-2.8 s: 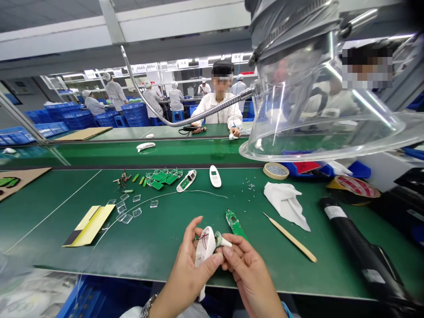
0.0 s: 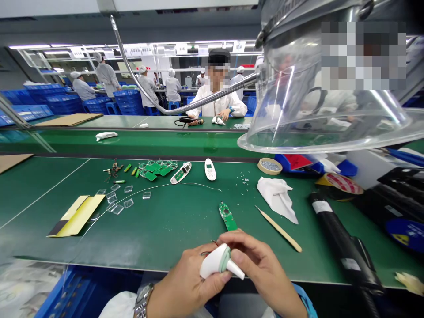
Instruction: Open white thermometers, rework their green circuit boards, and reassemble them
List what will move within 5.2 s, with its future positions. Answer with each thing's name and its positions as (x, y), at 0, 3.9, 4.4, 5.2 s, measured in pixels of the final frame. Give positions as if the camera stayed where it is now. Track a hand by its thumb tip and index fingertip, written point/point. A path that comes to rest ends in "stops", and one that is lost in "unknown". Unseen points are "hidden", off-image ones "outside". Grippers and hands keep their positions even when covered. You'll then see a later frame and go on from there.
white thermometer housing shell: (212, 262) (186, 226) (197, 224) (202, 226)
black electric screwdriver: (340, 241) hidden (326, 220) (287, 192)
left hand: (229, 272)/(226, 273) (228, 235)/(233, 232) (195, 219)/(198, 222) (205, 218)/(210, 225)

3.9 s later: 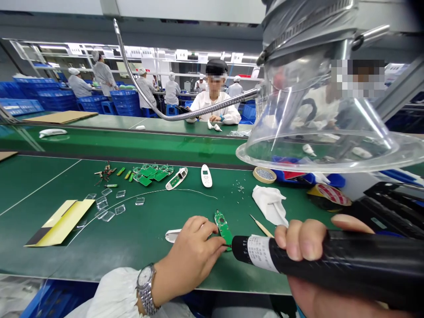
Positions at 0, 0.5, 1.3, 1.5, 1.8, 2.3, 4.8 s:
white thermometer housing shell: (180, 236) (192, 234) (197, 237) (197, 236) (199, 235) (192, 235) (190, 241)
black electric screwdriver: hidden (320, 235) (279, 205) (268, 197) (242, 187) (332, 199) (320, 249)
left hand: (224, 247)/(228, 243) (190, 228)/(193, 231) (201, 228)/(205, 235) (202, 227)/(203, 235) (202, 227)/(199, 238) (187, 234)/(194, 226) (196, 245)/(195, 224)

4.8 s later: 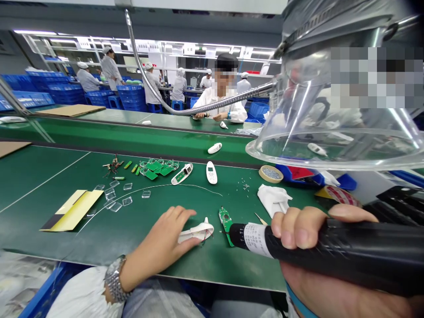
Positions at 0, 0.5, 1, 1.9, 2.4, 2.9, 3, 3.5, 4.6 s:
white thermometer housing shell: (195, 234) (191, 229) (191, 228) (185, 222) (192, 221) (188, 227) (195, 226) (206, 223) (210, 223)
white probe tip with pale green collar: (206, 221) hidden hidden (192, 210) hidden hidden hidden hidden hidden
black electric screwdriver: (331, 249) (306, 224) (280, 204) (340, 242) (346, 248) (350, 252) stops
left hand: (200, 239)/(200, 219) (188, 221)/(193, 223) (190, 218)/(196, 223) (179, 224)/(188, 214) (194, 218)/(205, 218) (207, 205)/(205, 207) (215, 205)/(212, 206) (212, 198)/(210, 201) (213, 196)/(208, 198)
right hand: outside/(341, 216) (360, 247)/(281, 195) (259, 216)/(233, 187) (349, 276)/(331, 229) unknown

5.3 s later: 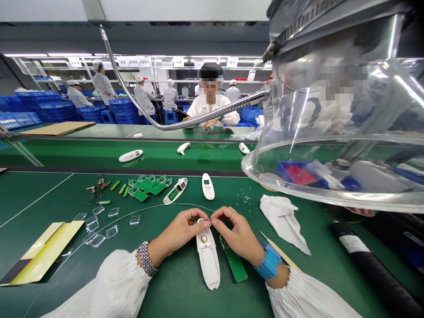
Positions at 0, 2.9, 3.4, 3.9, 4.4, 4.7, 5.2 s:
white thermometer housing shell: (208, 256) (194, 273) stops
long green circuit board: (235, 262) (235, 262) (235, 262) (235, 262) (235, 262) (235, 262) (229, 251)
black soldering iron: hidden (331, 300) (283, 293) (282, 292) (284, 292) (285, 290) (260, 271)
left hand: (212, 222)/(208, 223) (217, 246)/(212, 240) (216, 245)/(212, 240) (217, 245)/(212, 239) (217, 245)/(212, 239) (217, 244)/(212, 239) (217, 244)/(216, 241)
right hand: (213, 218)/(212, 222) (349, 297)/(348, 304) (267, 271)/(272, 284) (265, 269)/(269, 281) (268, 270)/(272, 280) (274, 270)/(277, 280) (242, 257)/(234, 250)

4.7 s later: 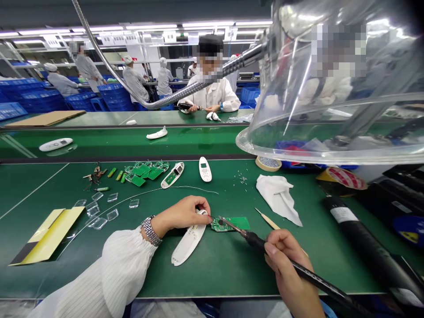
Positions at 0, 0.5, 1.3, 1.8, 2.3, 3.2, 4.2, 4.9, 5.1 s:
long green circuit board: (231, 224) (225, 225) (219, 227) (223, 227) (220, 227) (223, 228) (225, 228) (233, 227) (233, 227)
black soldering iron: (276, 255) (253, 241) (234, 230) (236, 236) (236, 234) (241, 241) (242, 240) (288, 261) (284, 260)
left hand: (214, 221)/(209, 216) (214, 220)/(213, 218) (216, 219)/(215, 220) (215, 221)/(216, 221) (214, 219)/(214, 220) (212, 225)/(213, 227) stops
right hand: (267, 239)/(269, 248) (237, 230)/(230, 224) (222, 221)/(216, 211) (223, 229)/(219, 219) (224, 226)/(219, 217) (228, 232)/(223, 222) (228, 233)/(225, 223) (266, 240)/(264, 244) (259, 239)/(257, 247)

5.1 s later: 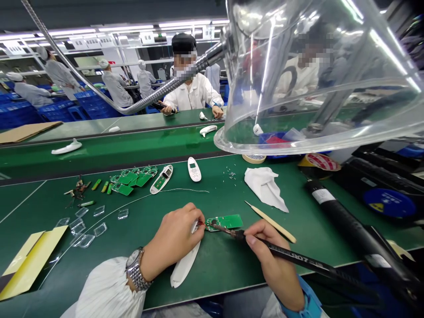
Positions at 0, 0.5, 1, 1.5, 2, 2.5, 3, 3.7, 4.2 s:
long green circuit board: (224, 223) (224, 223) (224, 223) (213, 227) (215, 226) (218, 227) (219, 227) (225, 226) (225, 226)
black soldering iron: (272, 248) (264, 249) (272, 245) (226, 242) (227, 238) (232, 235) (233, 238) (267, 253) (264, 254)
right hand: (248, 232)/(247, 240) (242, 234)/(241, 241) (252, 229)/(252, 228) (213, 232)/(209, 228) (215, 226)/(210, 226) (220, 229)/(215, 219) (221, 230)/(214, 220) (251, 243)/(246, 241) (245, 245)/(239, 245)

